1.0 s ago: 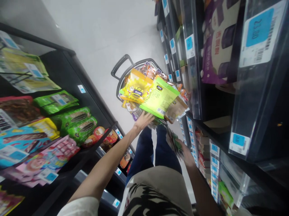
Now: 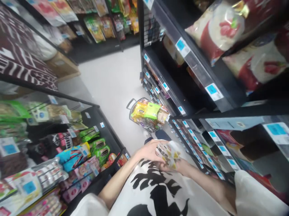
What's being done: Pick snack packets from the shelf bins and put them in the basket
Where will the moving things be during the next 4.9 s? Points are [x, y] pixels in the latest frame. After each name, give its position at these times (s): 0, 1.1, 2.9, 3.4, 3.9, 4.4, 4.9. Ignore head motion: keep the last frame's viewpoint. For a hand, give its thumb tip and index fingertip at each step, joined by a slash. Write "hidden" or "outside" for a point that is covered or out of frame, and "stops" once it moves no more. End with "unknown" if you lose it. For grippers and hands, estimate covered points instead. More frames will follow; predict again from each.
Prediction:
yellow and white snack packets: [168, 156] [193, 183] outside outside outside outside outside
left hand: [165, 164]/[170, 146] [191, 165]/[188, 156] unknown
right hand: [163, 153]/[160, 154] [196, 172]/[191, 163] outside outside outside outside outside

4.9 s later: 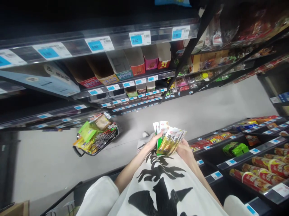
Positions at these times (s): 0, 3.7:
yellow and white snack packets: [172, 141] outside
green and white snack packets: [160, 139] [207, 79]
left hand: [164, 133]/[168, 134] [210, 80]/[210, 80]
right hand: [178, 145]/[176, 137] outside

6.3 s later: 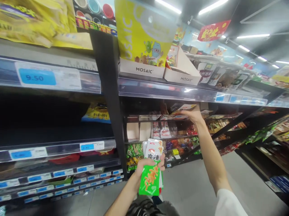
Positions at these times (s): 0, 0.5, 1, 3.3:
green and white snack packets: [151, 170] [150, 179] hidden [137, 191]
left hand: [154, 165]/[160, 159] [152, 171]/[158, 167] unknown
right hand: [180, 111]/[182, 105] [181, 110]/[182, 106] [150, 165]/[148, 162] [148, 170]/[148, 165]

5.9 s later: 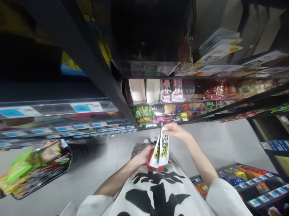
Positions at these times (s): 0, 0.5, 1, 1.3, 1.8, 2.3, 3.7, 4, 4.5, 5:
green and white snack packets: hidden hidden [159, 143] [159, 143] [159, 143] [160, 152] [157, 156] [152, 156] [151, 153] [154, 151]
white and black snack packets: [161, 149] [159, 148] [171, 158] outside hidden hidden hidden hidden hidden hidden
red and white snack packet: hidden [151, 165] [155, 154] [156, 153] [156, 155] [155, 157] [171, 156] [171, 111] [147, 101] hidden
right hand: [163, 134]/[162, 135] [163, 133]/[164, 131] [174, 164]/[168, 157] outside outside outside [173, 149]/[174, 145] [178, 112]/[179, 110] [143, 102]/[141, 98] [158, 136]/[159, 135]

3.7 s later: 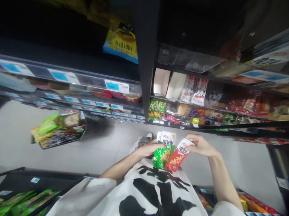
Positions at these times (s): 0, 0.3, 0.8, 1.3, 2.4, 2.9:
green and white snack packets: [163, 151] [160, 149] [160, 147] [164, 145] hidden hidden
red and white snack packet: [179, 155] [192, 111] [170, 95] hidden hidden hidden
left hand: [167, 148]/[168, 143] [162, 145]/[171, 139] [164, 150]/[174, 141] [166, 142]/[175, 143] [162, 145]/[170, 142] [132, 146]/[136, 142]
right hand: [183, 150]/[185, 147] [201, 114]/[202, 112] [167, 95]/[165, 91] [172, 132]/[172, 132] [174, 98]/[171, 94] [139, 147]/[134, 143]

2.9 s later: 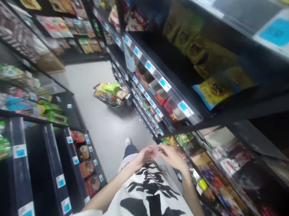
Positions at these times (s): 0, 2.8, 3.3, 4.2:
large light green snack bag: [112, 88] [113, 87] [114, 87] [108, 75]
bunch of assorted small snack packets: hidden [108, 100] [110, 100] [98, 88]
left hand: [153, 149]/[155, 149] [108, 99]/[108, 99] [103, 98]/[102, 99] [98, 88]/[98, 87]
right hand: [159, 155]/[156, 149] [110, 99]/[112, 100] [110, 99]/[112, 100] [97, 89]/[98, 90]

